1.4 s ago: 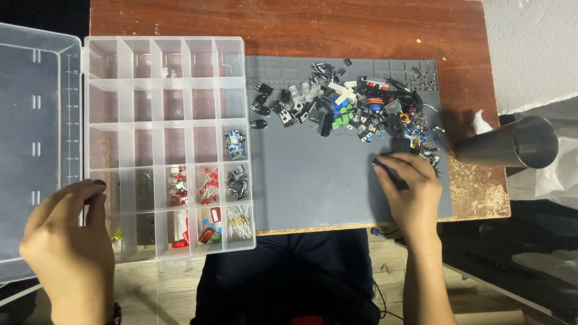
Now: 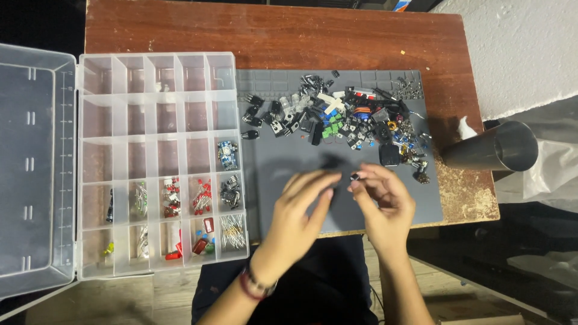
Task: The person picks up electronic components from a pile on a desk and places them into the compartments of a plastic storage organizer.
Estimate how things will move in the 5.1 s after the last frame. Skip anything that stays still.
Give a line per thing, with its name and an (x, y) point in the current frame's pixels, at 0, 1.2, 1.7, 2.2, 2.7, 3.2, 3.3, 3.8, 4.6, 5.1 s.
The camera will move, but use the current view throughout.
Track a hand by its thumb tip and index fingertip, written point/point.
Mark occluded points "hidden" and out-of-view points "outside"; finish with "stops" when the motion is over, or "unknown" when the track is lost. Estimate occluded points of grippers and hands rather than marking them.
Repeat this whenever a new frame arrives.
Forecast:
small black push button: (355, 177) (308, 170) (309, 173) (326, 170) (315, 170) (325, 169) (325, 169) (318, 170) (329, 173) (319, 173)
left hand: (327, 190)/(341, 173) (300, 166)/(306, 167) (302, 167)/(309, 175) (321, 176)/(325, 162) (310, 169)/(312, 172) (320, 176)/(326, 165) (320, 176)/(326, 164) (315, 170)/(316, 166) (325, 179)/(328, 166) (312, 171)/(317, 167)
right hand: (354, 182)/(361, 169) (316, 174)/(320, 159) (309, 177)/(306, 165) (330, 164)/(321, 174) (315, 177)/(312, 164) (326, 168)/(322, 164) (326, 168)/(321, 167) (324, 168)/(318, 173) (332, 168)/(325, 169) (319, 176)/(325, 162)

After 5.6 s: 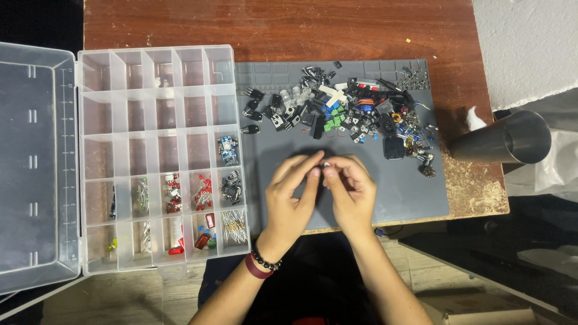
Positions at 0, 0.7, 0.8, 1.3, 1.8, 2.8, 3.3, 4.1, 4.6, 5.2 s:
small black push button: (324, 165) (294, 222) (275, 218) (187, 204) (107, 190) stops
small black push button: hidden hidden hidden hidden hidden hidden (289, 125) (315, 167) stops
left hand: (316, 168)/(322, 153) (294, 228)/(290, 213) (216, 222)/(204, 214) (97, 212)/(84, 193) (316, 195)/(323, 186) (305, 168)/(310, 161) (306, 170)/(310, 165) (310, 171)/(311, 162) (314, 174)/(318, 165) (315, 175)/(311, 165)
right hand: (327, 165)/(322, 162) (339, 199)/(323, 201) (336, 198)/(329, 206) (331, 208)/(327, 216) (327, 145)/(323, 149) (289, 123)/(286, 119) (289, 129)/(288, 121) (316, 169)/(319, 164) (324, 168)/(328, 169) (326, 169)/(321, 170)

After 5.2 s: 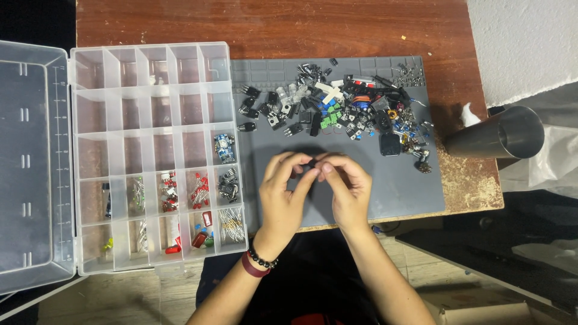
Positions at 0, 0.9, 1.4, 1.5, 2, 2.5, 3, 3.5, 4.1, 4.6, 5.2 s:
small black push button: (315, 164) (322, 161) (312, 167) (309, 167) (317, 163) (309, 162) (319, 159) (308, 164) (315, 160) (296, 199) (86, 200)
left hand: (314, 169)/(309, 158) (316, 169)/(319, 154) (303, 165)/(311, 160) (301, 165)/(309, 164) (312, 168)/(317, 152) (300, 165)/(311, 162) (314, 167)/(315, 149) (301, 160)/(308, 162) (303, 169)/(315, 150) (299, 205)/(295, 190) (82, 204)/(80, 193)
right hand: (324, 163)/(319, 164) (325, 158)/(318, 162) (310, 171)/(316, 154) (306, 172)/(308, 159) (320, 162)/(313, 162) (308, 169)/(311, 154) (327, 158)/(314, 158) (308, 170)/(323, 149) (317, 158)/(309, 171) (339, 168)/(333, 175) (379, 162)/(371, 179)

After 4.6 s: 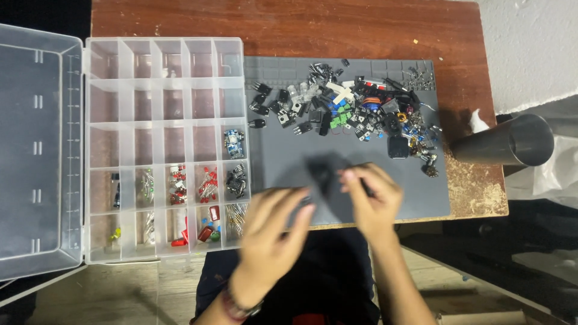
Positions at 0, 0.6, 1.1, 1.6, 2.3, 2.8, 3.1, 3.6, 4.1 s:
small black push button: (307, 201) (93, 194) (113, 185) hidden hidden hidden hidden hidden hidden
black cylindrical capacitor: (325, 124) (325, 124) (325, 124) (325, 124) (341, 161) (336, 163) (324, 161) (343, 159) (334, 161)
left hand: (309, 208)/(306, 193) (89, 198)/(87, 186) (107, 197)/(100, 187) (197, 183)/(189, 171) (345, 168)/(347, 143) (339, 170)/(335, 154) (323, 164)/(322, 148) (334, 166)/(338, 158) (329, 163)/(330, 157)
right hand: (349, 172)/(342, 178) (389, 168)/(379, 184) (377, 165)/(370, 177) (320, 138)/(331, 102) (353, 153)/(344, 158) (347, 161)/(343, 156) (332, 167)/(332, 159) (342, 164)/(344, 151) (335, 167)/(343, 161)

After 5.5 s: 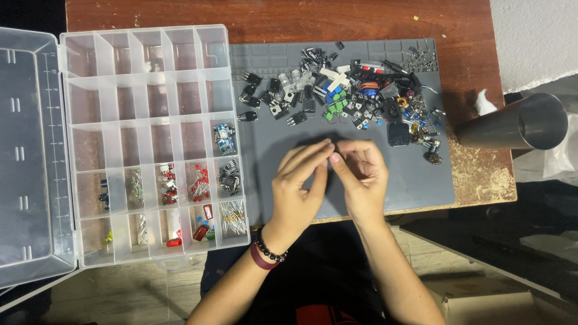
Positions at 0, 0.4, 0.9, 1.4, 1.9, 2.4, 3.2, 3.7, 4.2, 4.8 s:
black cylindrical capacitor: (332, 152) (346, 152) (334, 152) (326, 152) (340, 150) (327, 156) (324, 155) (336, 151) (331, 154) (307, 141)
left hand: (324, 159)/(335, 144) (339, 169)/(347, 141) (333, 163)/(324, 150) (320, 158)/(325, 142) (329, 160)/(336, 143) (316, 155)/(316, 151) (311, 155)/(318, 148) (334, 168)/(330, 135) (318, 151)/(325, 139) (312, 153)/(317, 153)
right hand: (332, 153)/(340, 147) (338, 153)/(349, 135) (341, 152)/(344, 142) (327, 159)/(332, 136) (343, 153)/(347, 147) (328, 158)/(333, 147) (326, 161)/(333, 148) (338, 159)/(358, 136) (338, 155)/(350, 159) (315, 139)/(312, 122)

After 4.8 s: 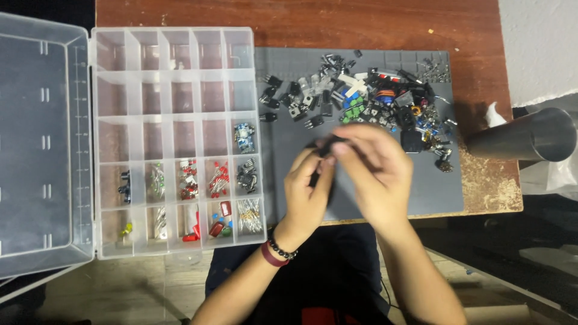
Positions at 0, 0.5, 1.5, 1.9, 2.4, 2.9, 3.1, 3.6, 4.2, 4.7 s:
black cylindrical capacitor: (331, 145) (220, 140) (219, 147) stops
flat black square module: (411, 141) (411, 141) (411, 141) (411, 141) (420, 150) (359, 149) (350, 156) (361, 164) (348, 159) (343, 155)
left hand: (331, 158)/(335, 158) (327, 162)/(331, 159) (337, 167)/(342, 176) (349, 166)/(356, 164) (350, 165)/(357, 163) (352, 163)/(339, 132) (343, 164)/(335, 143) (344, 165)/(348, 149) (326, 158)/(335, 166) (331, 161)/(326, 147)
right hand: (339, 144)/(337, 127) (227, 139)/(223, 132) (300, 126)/(290, 119) (408, 152)/(432, 138) (409, 154)/(419, 142) (368, 149)/(372, 131) (349, 155)/(352, 143) (356, 154)/(361, 156) (343, 163)/(348, 156) (345, 161)/(346, 154)

